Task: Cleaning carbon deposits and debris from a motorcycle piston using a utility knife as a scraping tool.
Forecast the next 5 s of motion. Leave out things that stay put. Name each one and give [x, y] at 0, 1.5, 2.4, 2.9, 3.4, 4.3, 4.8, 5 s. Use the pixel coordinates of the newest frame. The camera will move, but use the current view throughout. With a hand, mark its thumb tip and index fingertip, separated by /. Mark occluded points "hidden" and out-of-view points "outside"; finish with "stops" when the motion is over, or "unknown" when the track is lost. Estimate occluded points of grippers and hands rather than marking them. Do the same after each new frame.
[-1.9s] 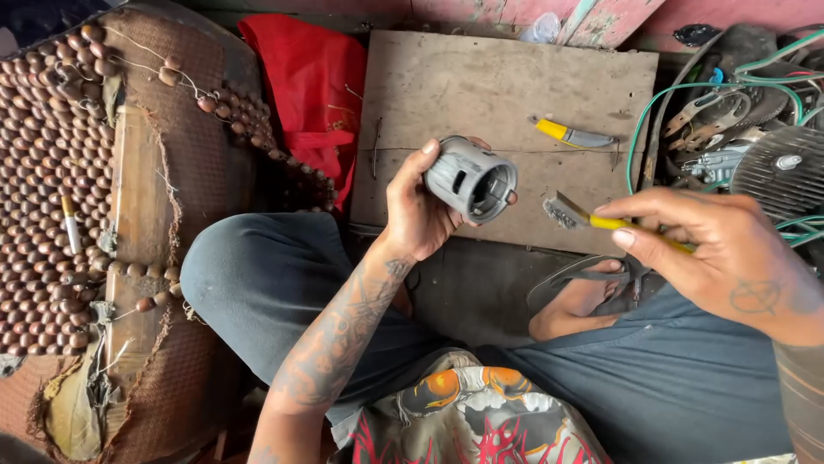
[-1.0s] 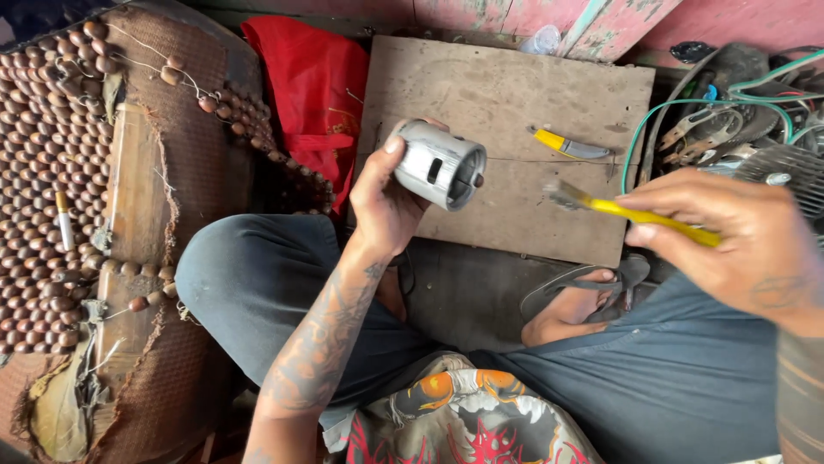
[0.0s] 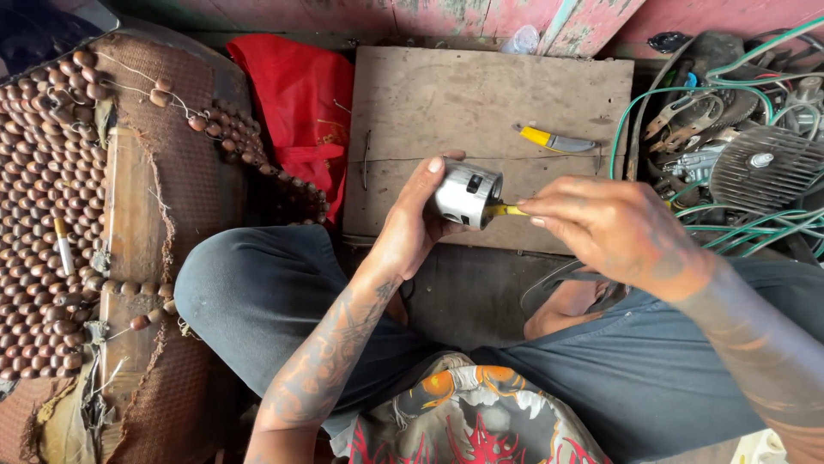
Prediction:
silver metal piston: [466, 193] [474, 200] [474, 207] [486, 214] [490, 207] [484, 210] [491, 220] [488, 221]
small yellow-handled brush: hidden hidden [746, 90] hidden [652, 192] [801, 122] hidden hidden
left hand: [437, 162]/[468, 158] [454, 166]/[467, 194] [454, 163]/[498, 203] [468, 174]/[508, 215] [472, 239]/[472, 189] [455, 223]/[475, 181] [462, 228]/[485, 195] [456, 228]/[484, 194]
right hand: [537, 221]/[522, 207] [551, 226]/[538, 206] [584, 192]/[550, 189] [591, 198]/[564, 186] [581, 229]/[580, 257] [635, 158]/[604, 163] [576, 202]/[578, 195] [585, 210]/[577, 209]

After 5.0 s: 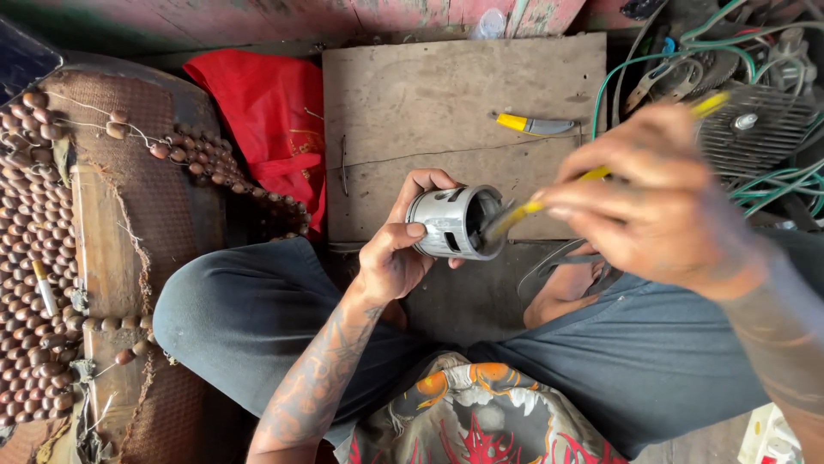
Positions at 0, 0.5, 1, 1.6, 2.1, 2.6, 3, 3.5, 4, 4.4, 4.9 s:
silver metal piston: [456, 223] [454, 227] [446, 227] [359, 189] [339, 226] [343, 253] [378, 249] [420, 243] [427, 238] [432, 246] [424, 243]
small yellow-handled brush: [592, 177] [572, 186] [546, 203] [481, 180] stops
yellow and gray utility knife: [533, 125] [533, 125] [533, 125] [533, 125] [517, 124] [626, 75] [572, 237] [530, 247] [526, 246] [536, 252] [525, 244]
left hand: [422, 234]/[450, 194] [410, 225]/[455, 200] [398, 225]/[442, 198] [319, 215]/[335, 163] [282, 233]/[335, 184] [293, 254]/[345, 199] [332, 241]/[388, 205] [380, 228]/[431, 205] [391, 216]/[430, 207] [405, 221]/[443, 216] [388, 213]/[436, 214]
right hand: [551, 203]/[542, 203] [550, 208]/[541, 202] [546, 209]/[534, 198] [490, 183]/[488, 176] [525, 133]/[534, 122] [664, 45]/[628, 43] [597, 244]/[596, 205] [566, 260]/[553, 221] [561, 259]/[551, 225] [563, 260]/[545, 232] [560, 253]/[549, 223]

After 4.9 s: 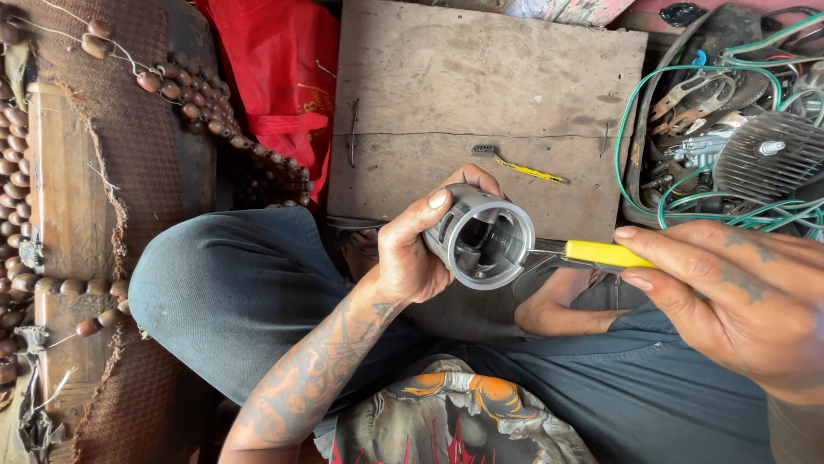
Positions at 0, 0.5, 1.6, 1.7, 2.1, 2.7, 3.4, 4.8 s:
silver metal piston: [479, 237] [470, 232] [478, 240] [483, 242] [480, 241] [477, 238] [446, 240] [454, 232]
yellow and gray utility knife: [628, 258] [606, 262] [616, 264] [620, 265] [619, 265] [620, 263] [574, 299] [572, 274]
left hand: [446, 198]/[492, 204] [438, 184]/[488, 205] [451, 199]/[495, 208] [454, 203]/[499, 209] [453, 200]/[497, 208] [446, 196]/[494, 204] [398, 212]/[453, 192] [406, 204]/[456, 189]
right hand: [635, 267]/[627, 233] [609, 268]/[588, 241] [617, 272]/[604, 240] [622, 272]/[603, 240] [618, 274]/[604, 240] [619, 272]/[605, 238] [602, 322]/[572, 289] [583, 284]/[557, 275]

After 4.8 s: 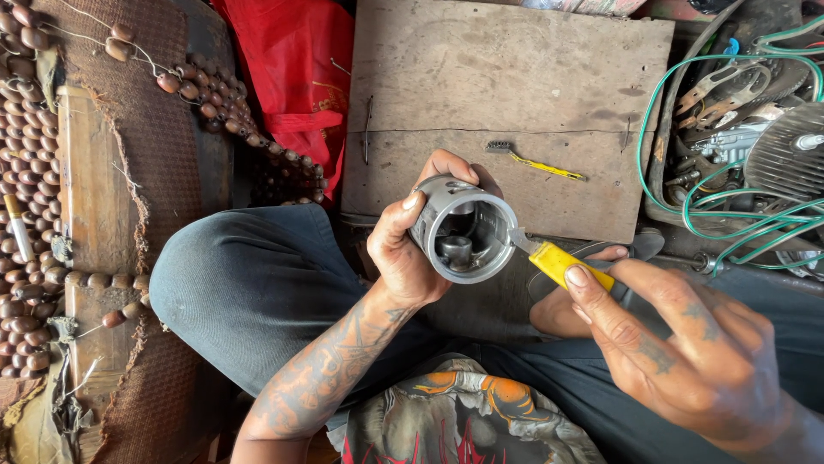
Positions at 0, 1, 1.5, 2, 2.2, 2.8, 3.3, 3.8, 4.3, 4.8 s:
silver metal piston: [463, 231] [467, 218] [461, 230] [476, 259] [482, 269] [478, 262] [485, 265] [466, 237] [477, 225] [478, 214]
yellow and gray utility knife: [586, 276] [586, 260] [657, 270] [635, 284] [629, 296] [639, 298] [620, 290] [648, 292] [615, 272] [587, 256]
left hand: [415, 203]/[467, 187] [416, 182]/[468, 186] [413, 199]/[468, 185] [442, 242]/[488, 210] [454, 259]/[501, 224] [450, 238]/[494, 215] [464, 246]/[503, 222] [425, 200]/[475, 190] [432, 186]/[478, 183] [428, 187]/[466, 180]
right hand: [599, 285]/[570, 276] [582, 270]/[571, 264] [679, 286]/[649, 242] [640, 290]/[623, 255] [633, 307]/[612, 271] [646, 309]/[621, 270] [623, 294]/[602, 263] [672, 308]/[627, 259] [634, 288]/[608, 243] [594, 282]/[592, 243]

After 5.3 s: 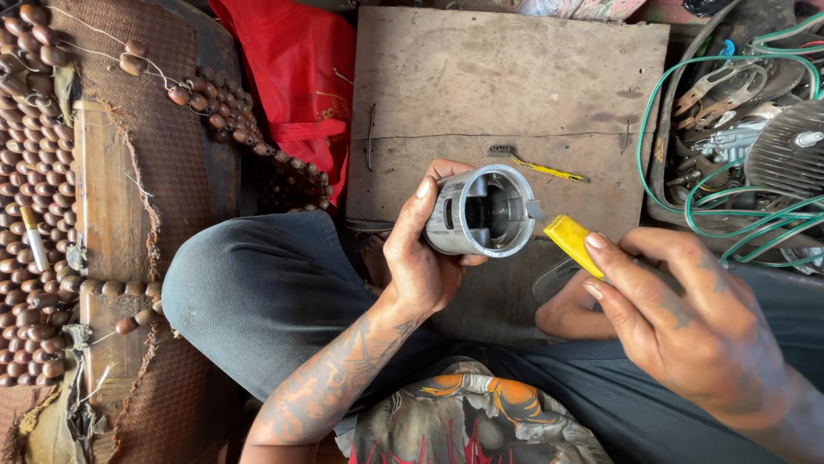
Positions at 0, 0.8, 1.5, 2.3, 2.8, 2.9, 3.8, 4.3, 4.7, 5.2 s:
silver metal piston: [480, 211] [477, 209] [480, 229] [489, 235] [484, 233] [484, 233] [512, 246] [518, 253] [522, 258] [526, 265]
yellow and gray utility knife: [588, 254] [587, 257] [662, 273] [614, 273] [608, 276] [609, 275] [643, 277] [621, 284] [621, 288] [616, 292]
left hand: [430, 183]/[473, 190] [426, 175]/[474, 185] [438, 186]/[485, 189] [448, 194]/[492, 198] [441, 193]/[485, 194] [441, 194]/[485, 196] [482, 202]/[515, 235] [496, 189]/[529, 255] [503, 197]/[536, 258] [512, 204]/[527, 267]
right hand: [598, 285]/[596, 242] [599, 289]/[595, 243] [679, 276]/[645, 237] [637, 281]/[599, 240] [628, 283]/[589, 247] [630, 282]/[591, 243] [650, 288]/[616, 272] [636, 283]/[582, 286] [637, 294]/[584, 292] [636, 299]/[578, 297]

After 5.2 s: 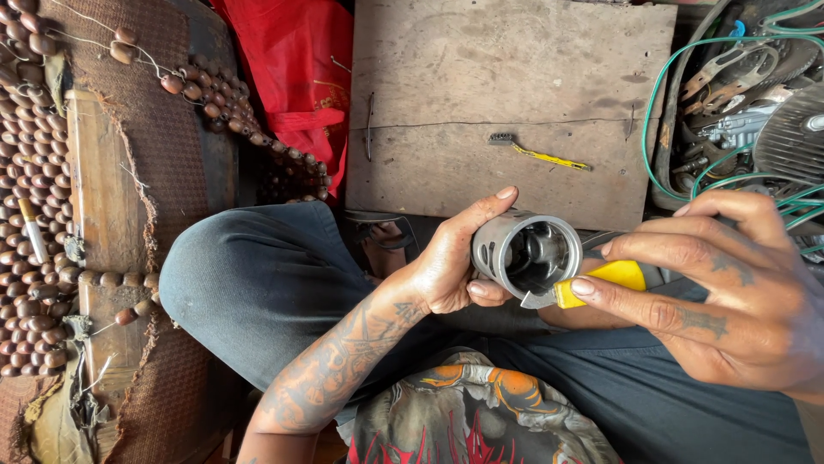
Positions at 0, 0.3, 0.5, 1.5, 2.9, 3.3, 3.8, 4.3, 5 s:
silver metal piston: [527, 254] [528, 252] [527, 252] [532, 249] [524, 226] [519, 223] [515, 217] [513, 218] [532, 248]
yellow and gray utility knife: [618, 280] [614, 279] [614, 280] [608, 280] [626, 284] [628, 287] [630, 278] [633, 274] [636, 261]
left hand: [512, 191]/[527, 256] [511, 190]/[535, 239] [506, 190]/[537, 230] [500, 194]/[539, 224] [485, 199]/[513, 193] [483, 198]/[507, 191] [481, 204]/[500, 184] [478, 204]/[498, 186] [494, 199]/[536, 216]
right hand: [638, 287]/[578, 285] [627, 285]/[576, 281] [621, 293]/[572, 280] [616, 285]/[570, 284] [633, 295]/[590, 275] [650, 298]/[591, 276] [621, 299]/[590, 268] [630, 290]/[594, 261] [654, 254]/[619, 218]

